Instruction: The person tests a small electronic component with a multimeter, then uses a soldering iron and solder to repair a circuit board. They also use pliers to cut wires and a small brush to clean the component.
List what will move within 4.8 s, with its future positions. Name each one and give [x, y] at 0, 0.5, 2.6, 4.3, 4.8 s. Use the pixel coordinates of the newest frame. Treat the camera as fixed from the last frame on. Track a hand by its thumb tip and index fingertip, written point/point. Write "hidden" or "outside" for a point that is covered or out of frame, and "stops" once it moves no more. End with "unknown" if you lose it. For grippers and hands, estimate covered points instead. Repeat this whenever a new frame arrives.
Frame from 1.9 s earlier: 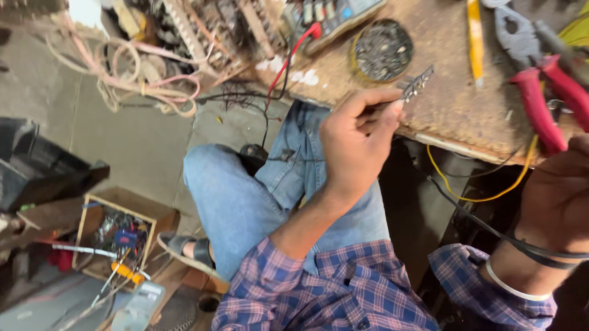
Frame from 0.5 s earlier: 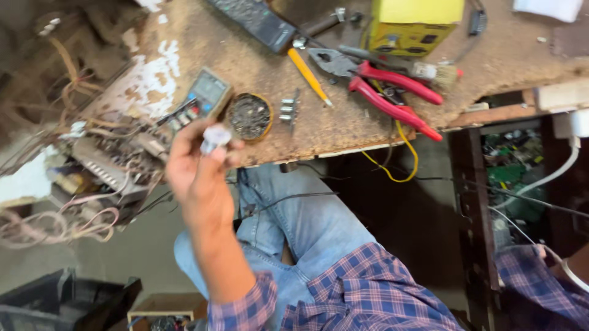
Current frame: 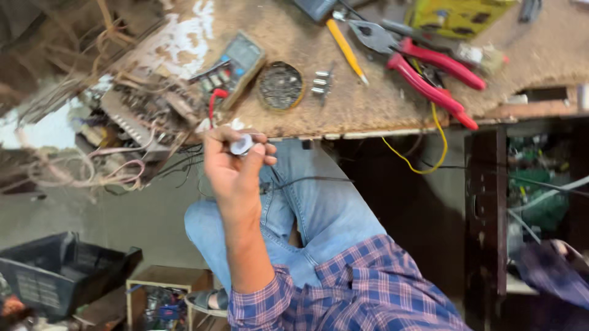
black RCA socket strip without wires: [325, 84] [325, 84] [325, 84] [332, 85] [351, 110]
small white solder wire spool: [241, 144] [252, 169] hidden [293, 113] [304, 122]
red-handled soldering iron: hidden hidden [428, 114] outside outside
left hand: [262, 145]/[239, 133] [270, 157]/[263, 152] [342, 294]/[357, 294] [315, 101]/[305, 107] [327, 106]/[319, 104]

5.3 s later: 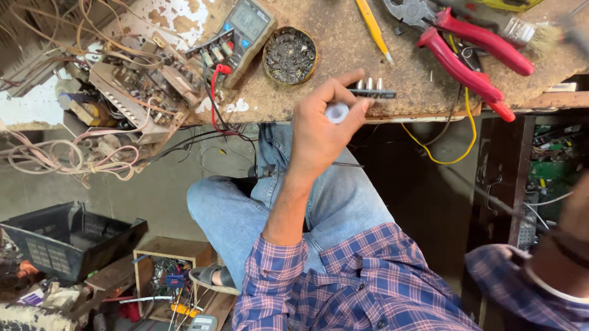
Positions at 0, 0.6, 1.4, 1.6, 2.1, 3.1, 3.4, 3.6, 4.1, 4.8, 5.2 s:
black RCA socket strip without wires: [372, 90] [357, 95] [350, 63] [351, 62] [351, 62] [351, 62] [351, 62] [351, 62] [351, 62] [351, 62] [358, 62]
small white solder wire spool: [337, 112] [331, 130] [322, 114] [312, 113] [319, 101] [335, 125] [335, 124] [337, 123] [344, 119] [315, 68] [301, 43]
red-handled soldering iron: [577, 39] [379, 37] [511, 68] [531, 57] [545, 64] [536, 73] [536, 74] [537, 75] [534, 76] [552, 69] [546, 69]
left hand: [363, 103]/[353, 104] [358, 110]/[354, 119] [347, 91]/[346, 97] [337, 91]/[334, 99] [357, 69]/[344, 75] [368, 78]/[348, 89] [368, 77]/[348, 87] [372, 76]/[349, 87] [376, 77]/[354, 84] [351, 27]/[340, 5] [358, 77]/[345, 52]
right hand: outside [372, 67]/[382, 48] [519, 99]/[507, 79] [582, 55]/[547, 47] outside/[573, 64] [582, 83]/[564, 85] [581, 83]/[566, 85] [581, 83]/[567, 85] [579, 85]/[566, 86] outside/[569, 65] outside/[568, 65]

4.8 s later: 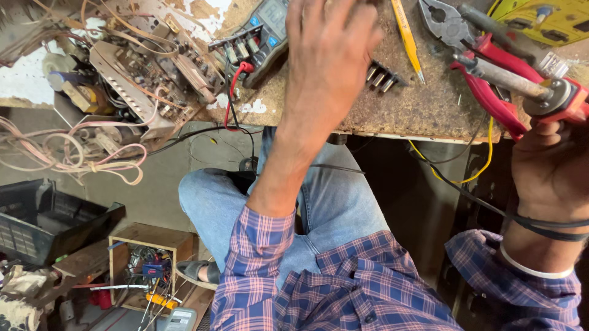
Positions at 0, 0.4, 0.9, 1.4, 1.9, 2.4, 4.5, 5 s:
black RCA socket strip without wires: [385, 76] [389, 77] [359, 89] [354, 90] [354, 90] [355, 90] [346, 98] [342, 88]
small white solder wire spool: [344, 77] [329, 46] stops
red-handled soldering iron: [558, 99] [552, 99] [519, 111] [466, 123] [456, 121] [459, 123] hidden hidden
left hand: [377, 35]/[369, 11] [375, 86]/[367, 59] [358, 104]/[345, 85] [356, 106]/[344, 85] [356, 107]/[346, 86] [357, 107]/[347, 86] [333, 113]/[325, 93] [334, 101]/[324, 85]
right hand: outside/[574, 98] outside/[573, 97] [563, 125]/[545, 118] [491, 150]/[501, 127] [479, 145]/[490, 127] [477, 148]/[494, 127] outside unknown

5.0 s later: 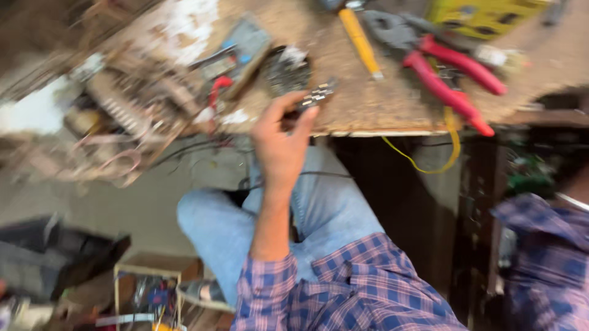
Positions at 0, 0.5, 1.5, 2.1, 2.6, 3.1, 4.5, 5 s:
black RCA socket strip without wires: [316, 96] [302, 104] [274, 105] stops
large red-handled combination pliers: [423, 54] [423, 54] [423, 54] [423, 54] [423, 54] [423, 54] [423, 54] [435, 19]
black RCA socket strip with attached wires: [215, 63] [215, 63] [216, 64] [217, 91] [220, 103] [223, 103] [192, 110] [199, 106]
left hand: [312, 109]/[302, 96] [300, 118]/[289, 103] [240, 52]/[165, 42] [226, 97]/[165, 84] [199, 108]/[184, 82] [208, 106]/[220, 91] [178, 106]/[177, 104] [188, 100]/[184, 93]

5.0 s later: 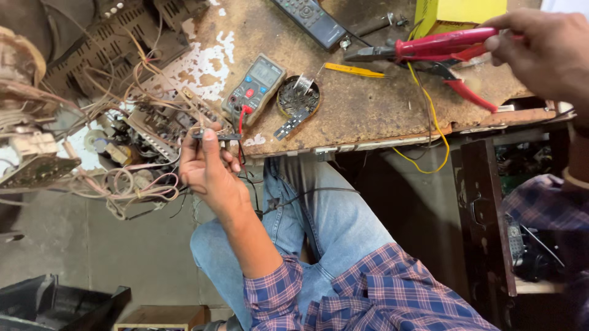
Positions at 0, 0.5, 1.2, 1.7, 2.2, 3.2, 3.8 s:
small red-handled wire cutters: [446, 72] [328, 68] [171, 62] [167, 57] [177, 79] [214, 100] [223, 100]
black RCA socket strip with attached wires: [217, 137] [227, 136] [238, 136] [239, 137] [243, 136] stops
left hand: [208, 132]/[203, 127] [219, 132]/[210, 126] [231, 135]/[223, 120] [234, 137]/[216, 121] [236, 136]/[221, 116] [245, 134]/[234, 123] [252, 135]/[237, 122]
right hand: [493, 44]/[490, 28] [497, 27]/[496, 16] [225, 85]/[231, 77] [225, 71]/[215, 62] [224, 96]/[210, 90] [266, 80]/[220, 77] [278, 85]/[231, 77]

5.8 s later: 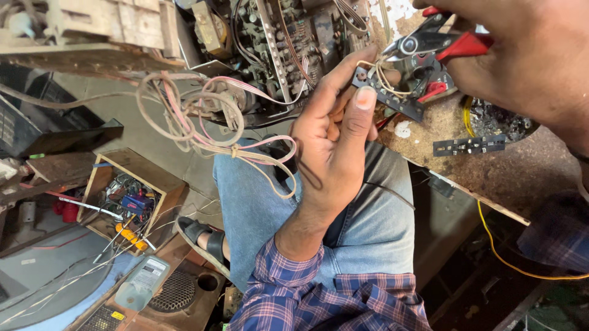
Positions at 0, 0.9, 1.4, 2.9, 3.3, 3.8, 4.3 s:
small red-handled wire cutters: hidden [425, 50] [442, 50] hidden hidden hidden hidden
black RCA socket strip with attached wires: [388, 95] [388, 96] [390, 110] [417, 78] [402, 103] [411, 83] [362, 33]
left hand: [367, 98]/[366, 62] [373, 100]/[367, 65] [357, 87]/[385, 73] [374, 94]/[366, 68] [397, 101]/[378, 78] [391, 87]/[383, 75] [383, 71]/[377, 37]

